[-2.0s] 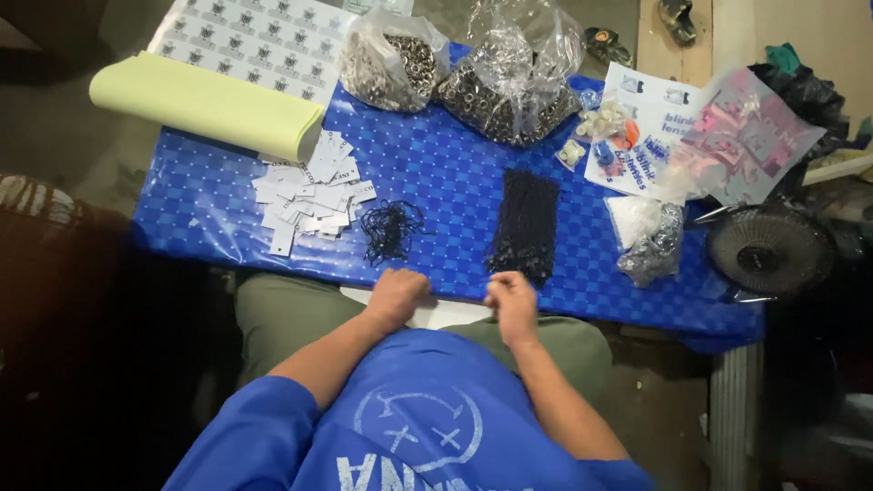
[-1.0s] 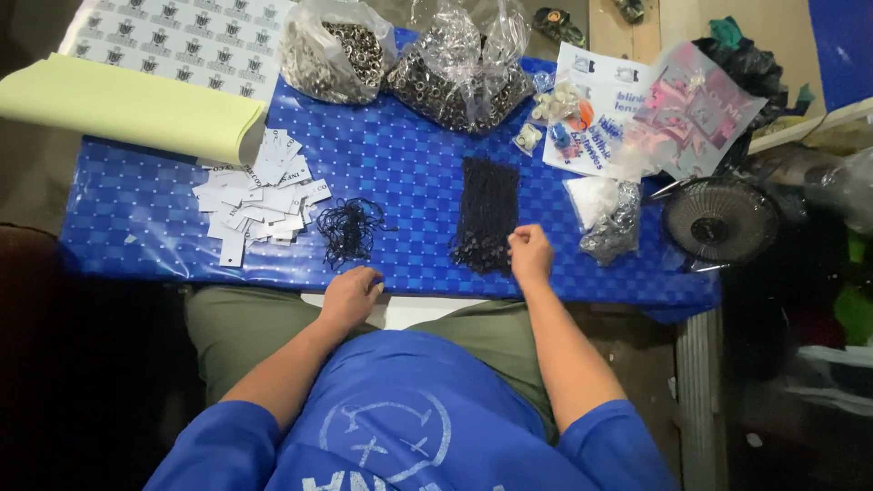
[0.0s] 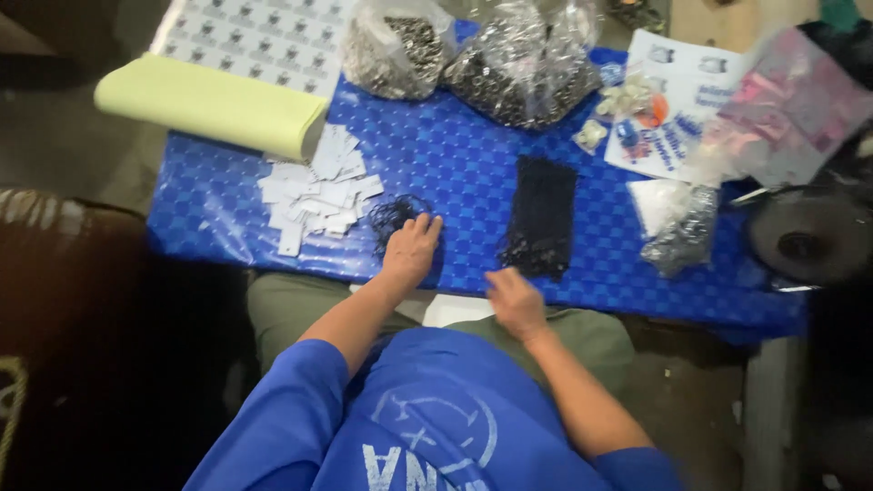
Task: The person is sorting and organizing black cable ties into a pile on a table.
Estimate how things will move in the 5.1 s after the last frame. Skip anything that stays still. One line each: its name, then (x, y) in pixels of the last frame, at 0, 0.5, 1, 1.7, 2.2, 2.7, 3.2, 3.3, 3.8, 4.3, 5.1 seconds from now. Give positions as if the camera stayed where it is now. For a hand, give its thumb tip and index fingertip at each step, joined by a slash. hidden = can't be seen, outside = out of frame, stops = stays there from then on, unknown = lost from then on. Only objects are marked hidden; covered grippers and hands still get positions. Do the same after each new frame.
thin black tie: hidden hidden hidden hidden hidden hidden (446, 258) (447, 265) (482, 249) (602, 156) (557, 232)
left hand: (434, 242)/(437, 221) (434, 234)/(432, 236) (432, 256)/(431, 252) (429, 255)/(424, 256) (423, 255)/(426, 251) (419, 252)/(423, 248) (448, 266)/(452, 251) (450, 274)/(454, 259) (428, 276)/(427, 257) (427, 279)/(425, 251) (429, 277)/(423, 251)
right hand: (492, 290)/(487, 276) (481, 294)/(480, 280) (481, 293)/(480, 278) (483, 293)/(482, 280) (483, 292)/(480, 278) (482, 291)/(481, 278) (451, 276)/(447, 258) (454, 284)/(449, 269) (498, 246)/(497, 245) (611, 144)/(614, 135) (559, 234)/(559, 231)

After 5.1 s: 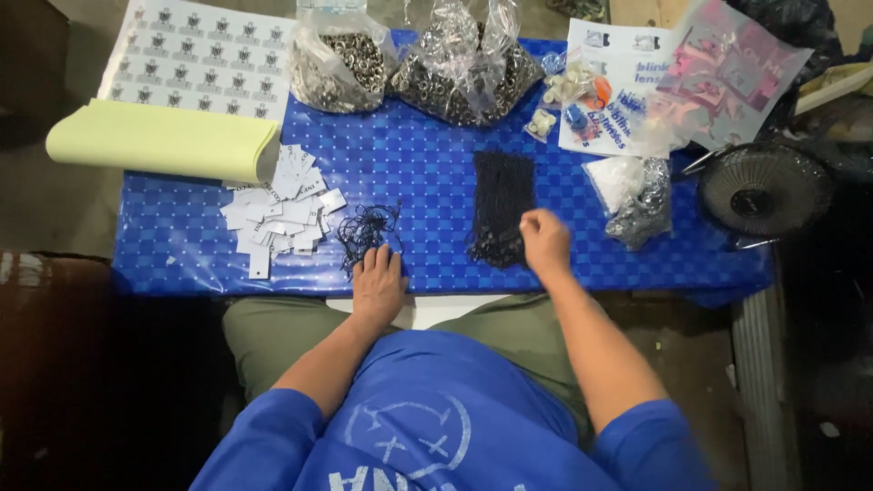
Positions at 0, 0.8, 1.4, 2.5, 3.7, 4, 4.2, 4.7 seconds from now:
tangled bunch of black ties: (367, 235) (372, 235) (372, 235) (418, 246) (367, 234) stops
thin black tie: (522, 221) (528, 210) (509, 237) hidden hidden hidden hidden hidden
thin black tie: hidden hidden hidden (438, 241) (430, 265) (442, 255) (424, 258) (404, 261)
left hand: (405, 281)/(395, 256) (429, 303)/(407, 258) (400, 274)/(398, 262) (438, 244)/(435, 240) (416, 267)/(418, 232) (410, 262)/(416, 256) (400, 254)/(412, 256) (400, 249)/(415, 251)
right hand: (525, 223)/(524, 220) (531, 210)/(529, 203) (508, 254)/(508, 245) (442, 256)/(440, 223) (446, 267)/(439, 261) (478, 238)/(471, 231) (463, 240)/(462, 220) (411, 270)/(409, 266)

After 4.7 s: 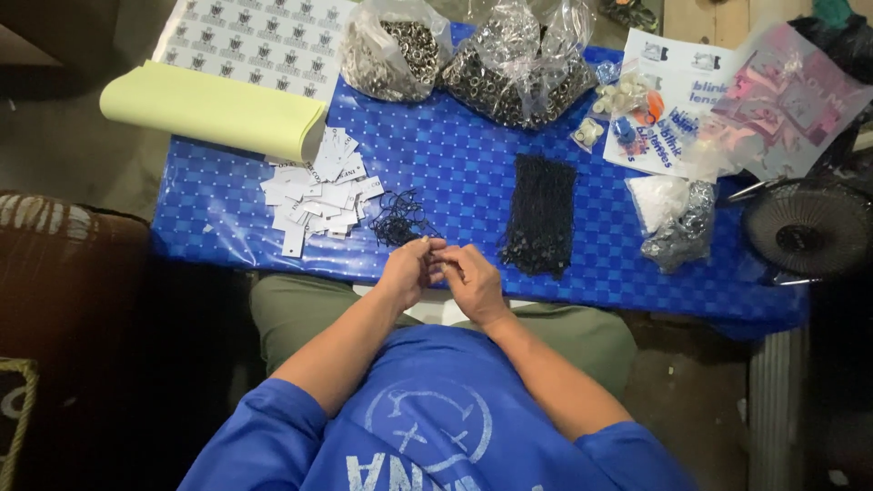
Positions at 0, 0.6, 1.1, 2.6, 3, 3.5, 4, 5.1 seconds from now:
thin black tie: (432, 252) (447, 253) (444, 256) (556, 235) (553, 235) hidden hidden hidden
thin black tie: hidden hidden hidden hidden hidden hidden (445, 253) (483, 226)
left hand: (428, 239)/(443, 243) (411, 232)/(417, 238) (437, 243)/(435, 244) (409, 260)/(404, 240) (407, 259)/(403, 236) (417, 262)/(414, 259) (422, 232)/(417, 235) (433, 251)/(435, 251)
right hand: (440, 262)/(438, 257) (470, 261)/(463, 257) (448, 267)/(440, 268) (557, 246)/(560, 243) (554, 245)/(560, 245) (480, 277)/(481, 276) (461, 264)/(460, 262) (507, 207)/(508, 211)

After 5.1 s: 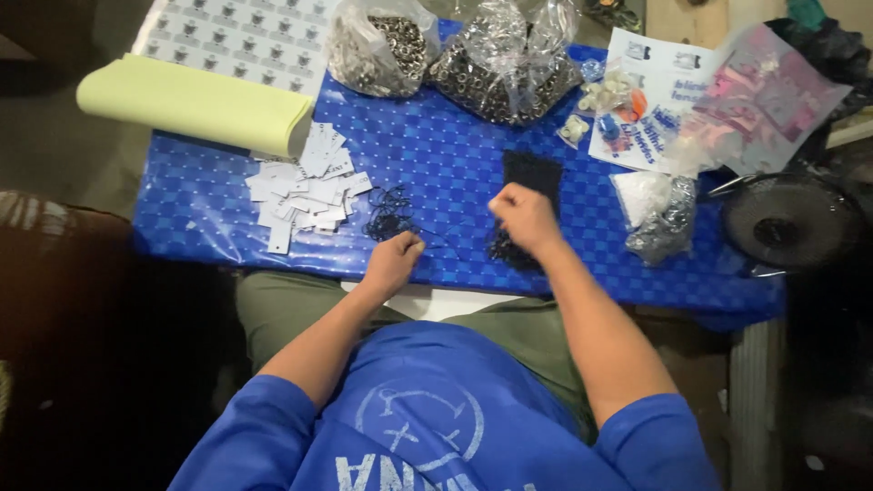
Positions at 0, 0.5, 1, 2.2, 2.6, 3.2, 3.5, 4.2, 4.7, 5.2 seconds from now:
thin black tie: (471, 222) (601, 161) (553, 237) hidden hidden hidden hidden hidden hidden hidden
thin black tie: hidden hidden hidden (424, 245) (414, 241) (428, 241) (438, 244) (453, 233) (522, 183) (534, 221)
left hand: (421, 248)/(423, 248) (403, 252)/(400, 237) (396, 262)/(392, 241) (411, 241)/(406, 241) (410, 240)/(413, 244) (382, 225)/(385, 228) (375, 229)/(376, 231) (420, 248)/(419, 250) (416, 255)/(412, 237) (404, 265)/(401, 239)
right hand: (494, 203)/(495, 207) (610, 147)/(610, 154) (555, 246)/(557, 255) (436, 257)/(434, 247) (416, 244)/(415, 239) (445, 238)/(444, 232) (455, 235)/(463, 236) (484, 215)/(485, 215) (526, 167)/(527, 165) (535, 229)/(538, 221)

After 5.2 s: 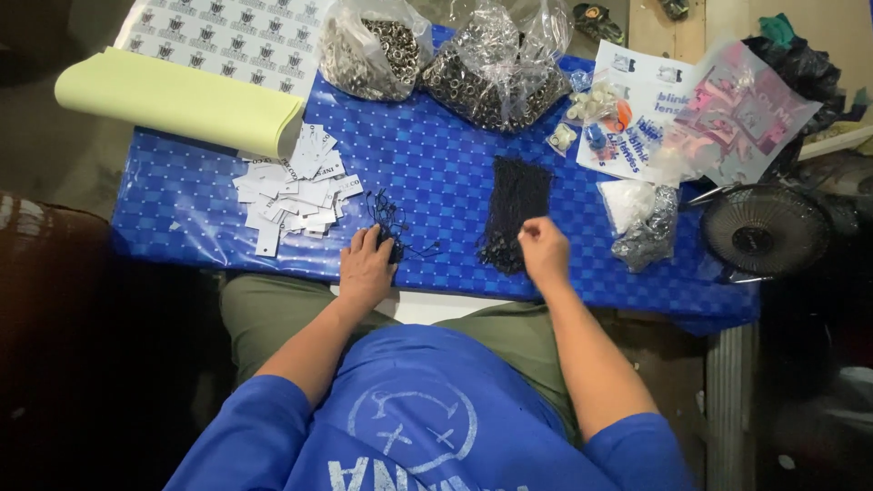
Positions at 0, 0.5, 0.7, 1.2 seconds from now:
right hand: (523, 234)/(526, 226) (519, 249)/(520, 245) (468, 253)/(467, 248) (433, 252)/(439, 255)

